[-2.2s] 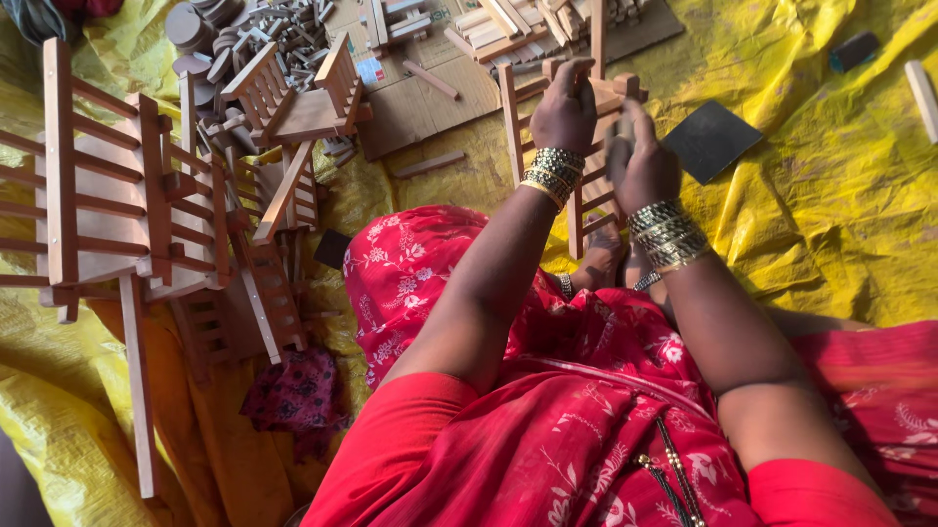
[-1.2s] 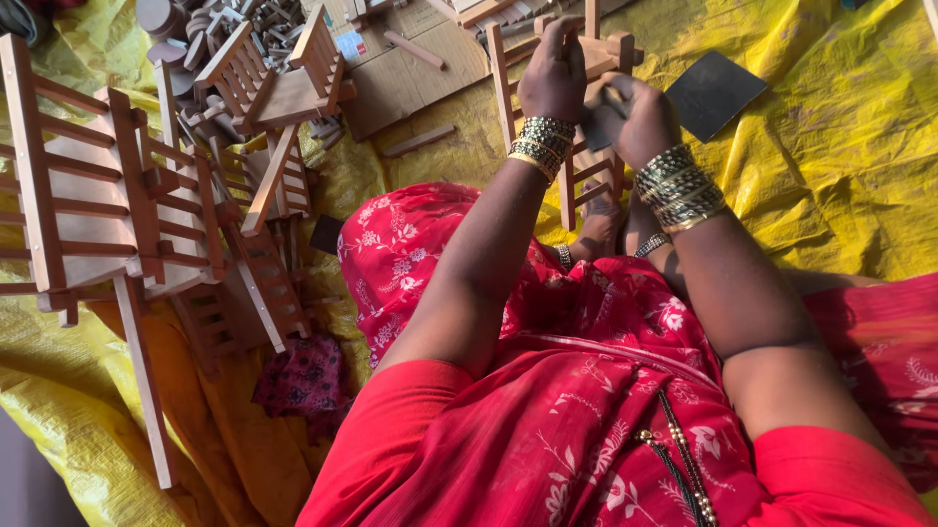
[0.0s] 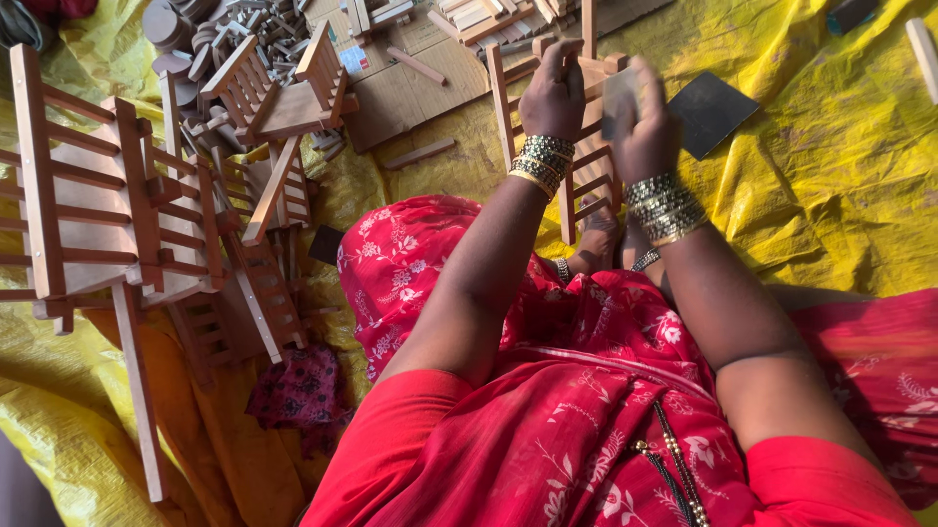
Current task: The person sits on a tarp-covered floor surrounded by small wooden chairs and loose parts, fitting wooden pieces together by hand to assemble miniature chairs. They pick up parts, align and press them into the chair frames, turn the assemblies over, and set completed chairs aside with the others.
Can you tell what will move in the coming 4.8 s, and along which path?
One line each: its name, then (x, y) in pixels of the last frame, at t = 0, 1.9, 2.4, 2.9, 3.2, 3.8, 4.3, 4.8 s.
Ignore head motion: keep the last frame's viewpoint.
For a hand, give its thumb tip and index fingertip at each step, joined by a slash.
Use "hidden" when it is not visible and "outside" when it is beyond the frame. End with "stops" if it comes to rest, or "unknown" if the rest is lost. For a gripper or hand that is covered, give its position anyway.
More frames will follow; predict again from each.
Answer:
miniature wooden slatted frame with long pole: (583, 129) hidden (562, 133) (557, 121) (553, 115) (550, 109) (552, 107) (560, 110)
small dark sandpaper piece: (620, 105) (602, 175) (611, 197) (597, 202) (598, 184) (595, 180) (605, 171) (593, 185)
right hand: (621, 90)/(635, 53) (599, 174)/(611, 159) (607, 191)/(621, 168) (603, 179)/(611, 165) (601, 175)/(600, 164) (598, 164)/(589, 155) (600, 164)/(600, 150) (595, 174)/(599, 157)

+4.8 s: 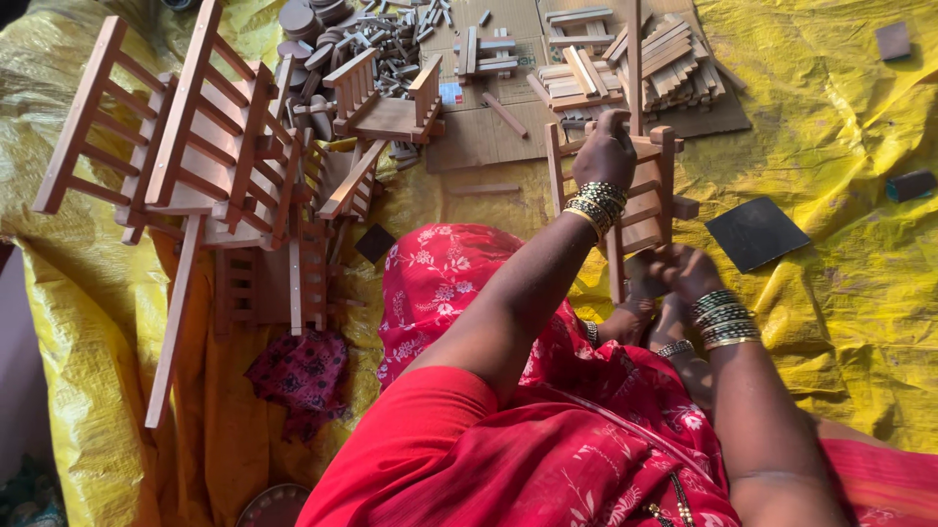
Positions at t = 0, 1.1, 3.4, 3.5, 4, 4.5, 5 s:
miniature wooden slatted frame with long pole: (633, 195) (637, 194) hidden (622, 209) (636, 218) (648, 208) (643, 208)
small dark sandpaper piece: (645, 272) (670, 265) (642, 288) (651, 283) (670, 184) (667, 208) (637, 242)
right hand: (649, 262)/(657, 248) (669, 253)/(668, 244) (642, 285)/(654, 275) (652, 274)/(663, 258) (671, 193)/(669, 183) (660, 230)/(654, 203) (630, 268)/(627, 237)

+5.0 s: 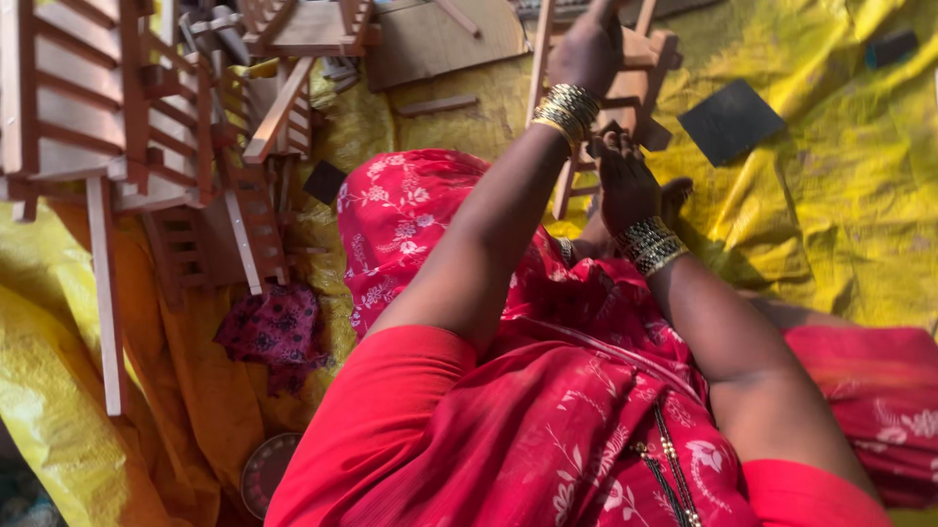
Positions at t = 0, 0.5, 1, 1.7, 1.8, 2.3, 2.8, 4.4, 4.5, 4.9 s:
miniature wooden slatted frame with long pole: (610, 100) (601, 107) (606, 106) (607, 114) (602, 101) (596, 93) (601, 92) hidden (593, 102) (592, 88)
small dark sandpaper piece: (605, 139) (590, 193) (641, 61) (619, 110) (595, 155) (593, 185) (631, 104) (621, 150) (626, 107) (600, 101)
left hand: outside outside/(594, 27) outside (628, 7)/(617, 23) outside/(603, 11) outside outside unknown
right hand: (599, 168)/(595, 134) (587, 207)/(583, 185) (645, 89)/(638, 59) (607, 157)/(611, 106) (589, 179)/(591, 151) (581, 211)/(580, 179) (640, 115)/(630, 97) (634, 160)/(617, 142) (643, 124)/(629, 98) (589, 142)/(592, 105)

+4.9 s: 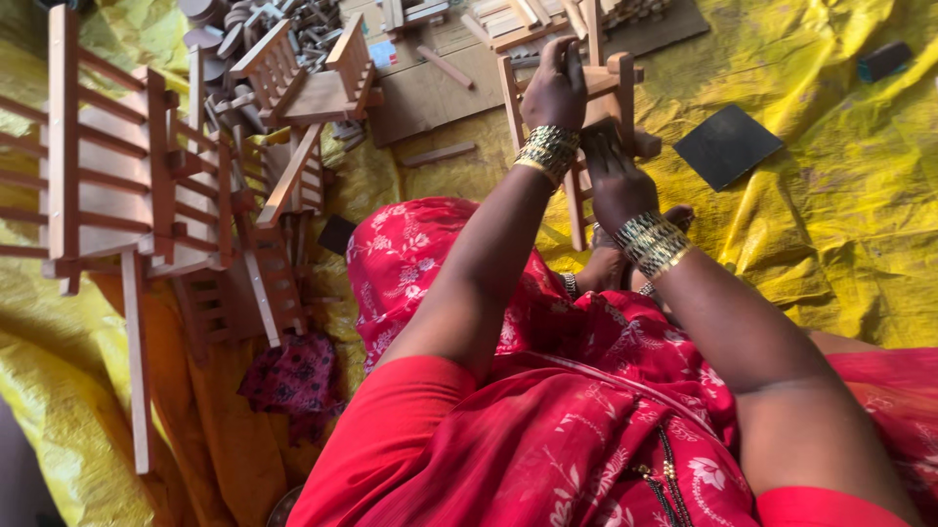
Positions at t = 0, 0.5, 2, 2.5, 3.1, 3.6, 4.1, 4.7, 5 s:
miniature wooden slatted frame with long pole: (589, 124) (583, 124) (622, 134) (592, 148) (587, 157) (587, 151) (589, 144) (591, 138) (592, 136)
small dark sandpaper piece: (599, 135) (614, 185) (690, 142) (671, 172) (637, 156) (641, 192) (645, 225) (654, 202) (660, 112)
left hand: (574, 36)/(568, 27) (545, 35)/(542, 30) (577, 129)/(548, 93) (565, 149)/(556, 120) (551, 151)/(538, 106) (549, 150)/(529, 105) (555, 145)/(534, 99) (561, 138)/(544, 99) (564, 138)/(540, 98)
right hand: (593, 174)/(592, 139) (624, 200)/(620, 184) (667, 173)/(695, 133) (666, 176)/(675, 145) (655, 177)/(630, 153) (678, 122)/(653, 101) (655, 222)/(631, 209) (654, 208)/(633, 185) (676, 131)/(654, 106)

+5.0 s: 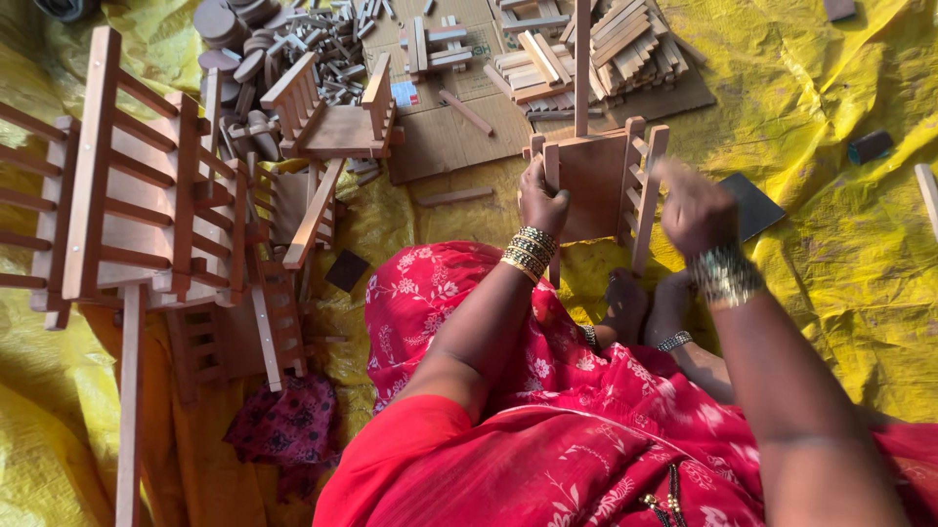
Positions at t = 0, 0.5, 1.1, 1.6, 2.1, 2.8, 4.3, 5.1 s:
miniature wooden slatted frame with long pole: (592, 187) (592, 187) (589, 196) (586, 200) (590, 190) (618, 178) (608, 191) (614, 190)
small dark sandpaper piece: (663, 173) (650, 275) (643, 226) (645, 246) (647, 264) (584, 169) (587, 162) (590, 162)
left hand: (565, 187)/(545, 147) (565, 185)/(544, 143) (556, 195)/(538, 150) (556, 195)/(537, 149) (571, 185)/(546, 147) (533, 132)/(575, 134) (525, 143)/(579, 144) (535, 132)/(592, 132)
right hand: (677, 192)/(657, 167) (651, 280)/(632, 263) (638, 244)/(619, 226) (674, 191)/(650, 170) (651, 284)/(632, 264) (585, 200)/(568, 169) (617, 187)/(595, 168) (624, 186)/(598, 176)

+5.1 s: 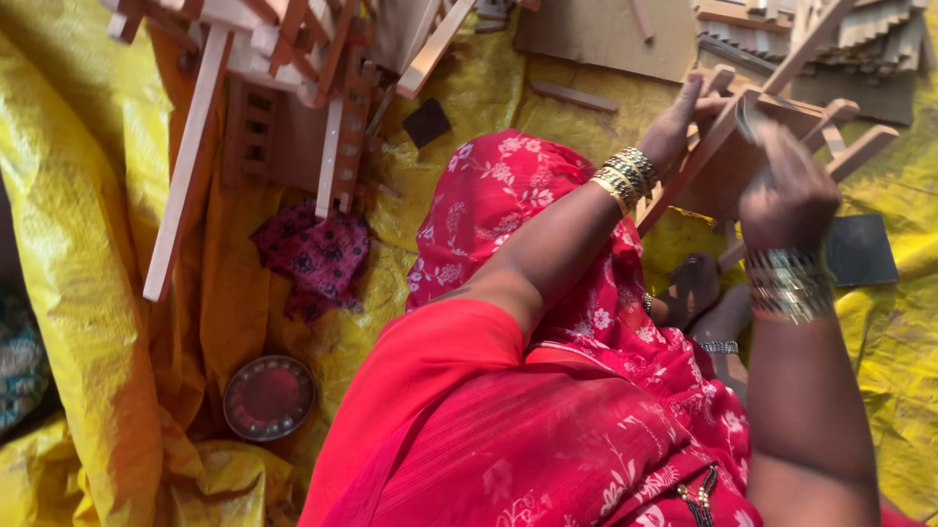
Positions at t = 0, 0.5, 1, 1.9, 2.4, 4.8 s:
miniature wooden slatted frame with long pole: (740, 164) (740, 164) (729, 162) (717, 152) (723, 159) (732, 170)
small dark sandpaper piece: (749, 120) (655, 223) (703, 137) (661, 184) (806, 178) (888, 55)
left hand: (703, 54)/(757, 86) (686, 65)/(737, 99) (661, 74)/(698, 97) (676, 71)/(702, 99) (714, 133)/(696, 134) (714, 167)/(697, 177)
right hand: (766, 166)/(748, 140) (653, 242)/(637, 219) (688, 169)/(682, 141) (647, 202)/(642, 182) (819, 196)/(831, 172) (897, 57)/(890, 33)

